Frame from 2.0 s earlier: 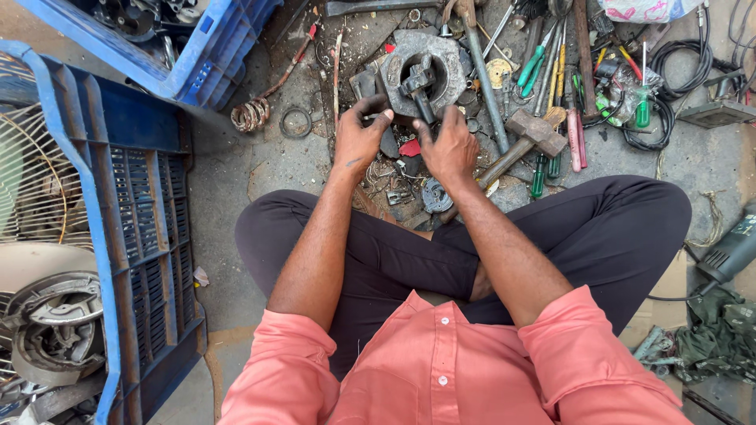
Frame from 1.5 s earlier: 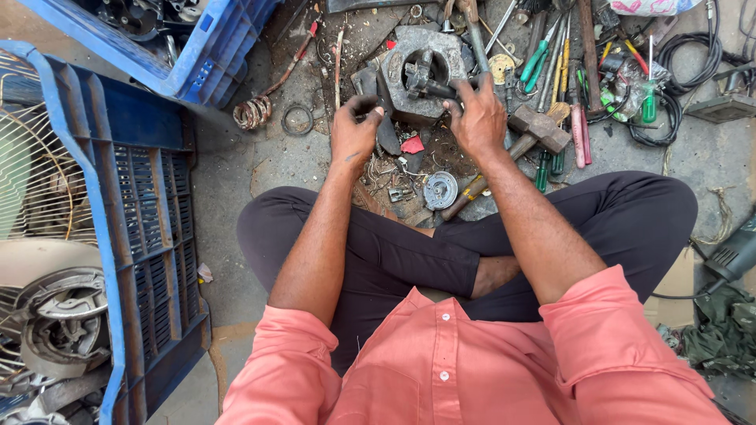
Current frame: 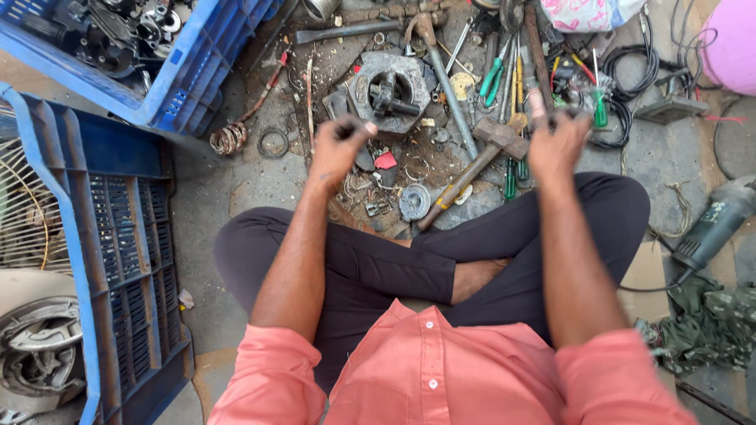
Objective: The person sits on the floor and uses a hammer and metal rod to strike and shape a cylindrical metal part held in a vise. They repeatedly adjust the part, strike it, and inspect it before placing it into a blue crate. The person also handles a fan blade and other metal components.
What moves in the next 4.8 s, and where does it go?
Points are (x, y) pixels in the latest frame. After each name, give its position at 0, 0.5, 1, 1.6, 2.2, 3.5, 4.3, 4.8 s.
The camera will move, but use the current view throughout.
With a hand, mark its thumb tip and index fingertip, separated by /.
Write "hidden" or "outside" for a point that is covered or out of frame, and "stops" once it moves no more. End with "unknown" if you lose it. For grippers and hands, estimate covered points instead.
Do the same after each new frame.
dark metal shaft with flange: (396, 104) (396, 104) (396, 107) (402, 106) (394, 85) (363, 115) (367, 124) (368, 126)
pliers with pink and red handles: (537, 109) (345, 146) (350, 152) (362, 154) (350, 134) (315, 160) stops
wooden-handled sledgehammer: (486, 158) (486, 158) (486, 158) (486, 158) (486, 158) (492, 161) (392, 127) (391, 113)
left hand: (375, 133)/(372, 134) (368, 149)/(371, 152) (367, 161)/(360, 163) (374, 174)/(364, 174) (366, 155)/(348, 149) (332, 169)/(314, 164) (330, 169)/(320, 173) (320, 171)/(318, 172)
right hand: (537, 107)/(541, 117) (374, 174)/(364, 165) (412, 122)/(408, 100) (422, 109)/(413, 93) (413, 85)/(405, 74) (473, 166)/(482, 169) (406, 162)/(409, 146) (410, 148)/(422, 124)

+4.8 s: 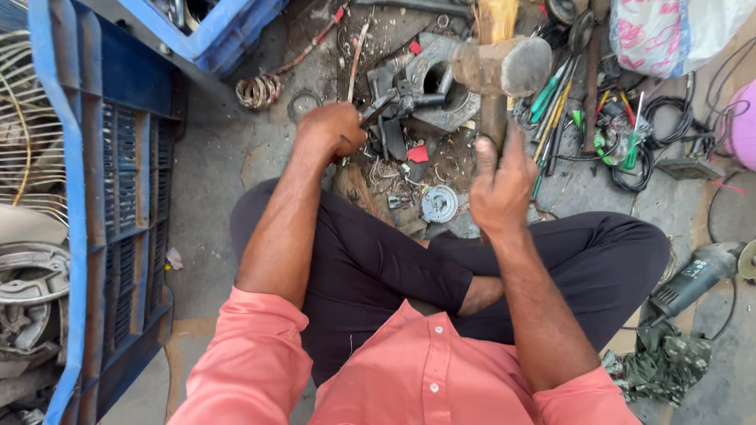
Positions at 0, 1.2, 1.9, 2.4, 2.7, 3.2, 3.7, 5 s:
dark metal shaft with flange: (418, 100) (422, 87) (421, 93) (421, 90) (421, 85) (414, 80) (423, 82) (429, 86)
pliers with pink and red handles: (360, 119) (364, 109) (362, 116) (362, 115) (348, 110) (342, 111) (351, 101) (380, 122)
wooden-handled sledgehammer: (495, 100) (596, 58) (528, 79) (528, 96) (519, 129) (530, 166) (523, 163) (526, 159)
left hand: (352, 134)/(347, 134) (355, 127)/(349, 125) (358, 132)/(348, 132) (365, 134)/(347, 140) (341, 130)/(332, 122) (336, 128)/(328, 117) (344, 125)/(324, 87) (377, 140)/(377, 100)
right hand: (482, 141)/(498, 119) (553, 133)/(581, 99) (489, 119)/(525, 94) (513, 131)/(517, 139) (509, 147)/(498, 155) (497, 167)/(496, 170) (499, 166)/(509, 162) (524, 156)/(543, 150)

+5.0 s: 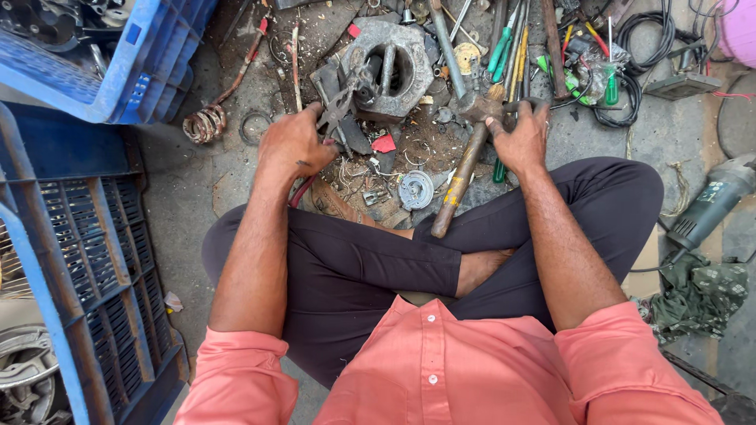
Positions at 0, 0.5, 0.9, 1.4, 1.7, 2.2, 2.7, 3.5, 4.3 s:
dark metal shaft with flange: (364, 83) (370, 91) (371, 90) (372, 91) (371, 88) (358, 93) (343, 93) hidden (308, 93)
pliers with pink and red handles: (325, 132) (304, 121) (303, 119) (305, 123) (304, 121) (294, 122) (295, 123) (244, 149) (260, 131)
wooden-handled sledgehammer: (478, 135) (478, 131) (478, 130) (479, 133) (481, 127) (438, 111) (392, 92) (442, 125) (460, 151)
left hand: (326, 152)/(317, 111) (297, 139)/(302, 111) (296, 138)/(303, 106) (295, 142)/(303, 111) (302, 144)/(299, 121) (290, 125)/(292, 125) (294, 124)/(297, 123) (268, 138)/(249, 116) (306, 92)/(301, 77)
right hand: (488, 124)/(508, 112) (486, 123)/(507, 111) (488, 123)/(508, 113) (494, 116)/(516, 110) (461, 147)/(461, 147) (421, 162)/(434, 147) (405, 139)/(423, 126) (432, 159)/(432, 158) (442, 173)/(456, 163)

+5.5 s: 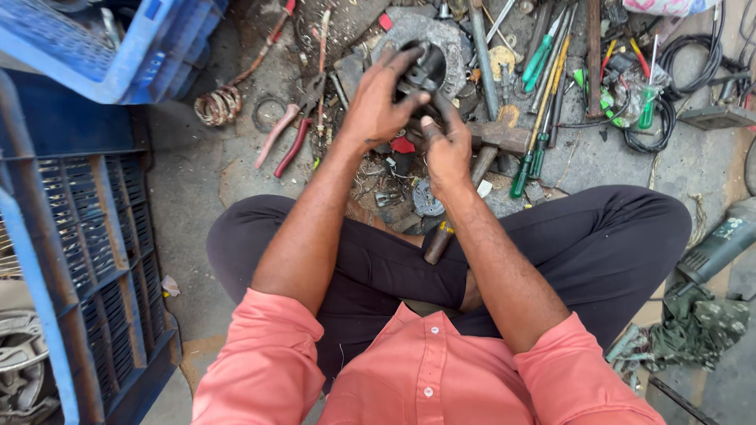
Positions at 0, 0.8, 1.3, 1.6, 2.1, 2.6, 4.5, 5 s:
dark metal shaft with flange: (423, 87) (436, 64) (430, 58) (432, 56) (422, 51) stops
left hand: (420, 102)/(415, 51) (409, 72)/(416, 39) (411, 77)/(414, 32) (411, 76)/(415, 28) (354, 31)/outside (402, 89)/(405, 29) (363, 54)/(349, 23) (247, 36)/(265, 23)
right hand: (426, 124)/(432, 95) (441, 88)/(458, 59) (434, 84)/(450, 66) (438, 82)/(451, 56) (564, 101)/(578, 90) (543, 108)/(559, 94) unknown

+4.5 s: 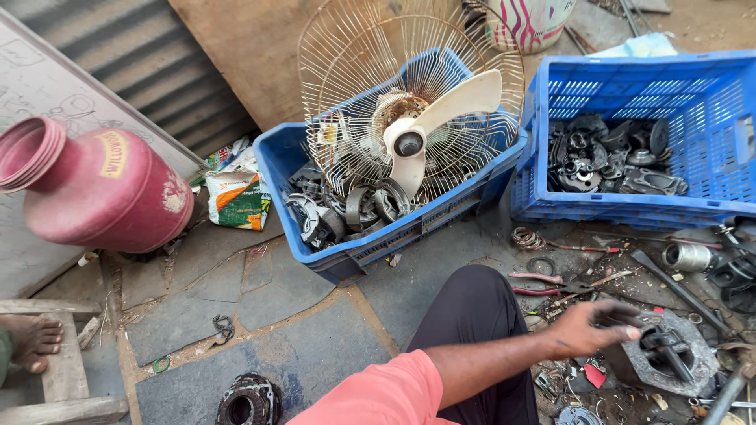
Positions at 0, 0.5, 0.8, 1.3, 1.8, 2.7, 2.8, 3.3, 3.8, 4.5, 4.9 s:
wooden-handled sledgehammer: (725, 399) (725, 399) (725, 399) (725, 399) (725, 399) (725, 399) (725, 399) outside outside outside outside
round silver metal disc: (578, 418) (578, 418) (578, 418) (578, 418) (578, 418) (578, 418) (578, 418) (578, 418) (578, 418) (578, 418) outside
left hand: (636, 335)/(638, 317) (570, 265)/(581, 271) (556, 275)/(563, 273) (597, 258)/(594, 260) (624, 276)/(626, 273) (634, 280)/(636, 274) (635, 280)/(637, 274) (622, 281)/(628, 275) (612, 279)/(617, 271) (588, 287)/(596, 276) (483, 265)/(502, 247)

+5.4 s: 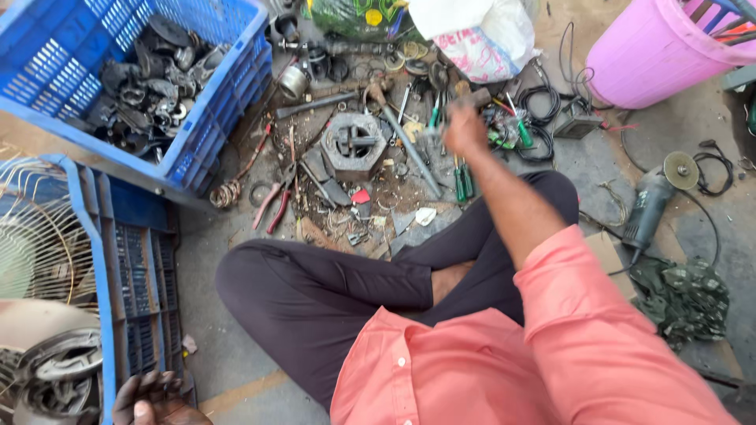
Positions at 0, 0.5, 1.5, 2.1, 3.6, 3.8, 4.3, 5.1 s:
round silver metal disc: (435, 137) hidden hidden hidden hidden hidden (419, 163) hidden
right hand: (443, 131)/(450, 111) (667, 129)/(685, 117) (646, 233)/(658, 224) (634, 194)/(644, 181) (668, 178)/(683, 166) (649, 184)/(668, 171) (628, 177)/(629, 165) (572, 99)/(587, 80)

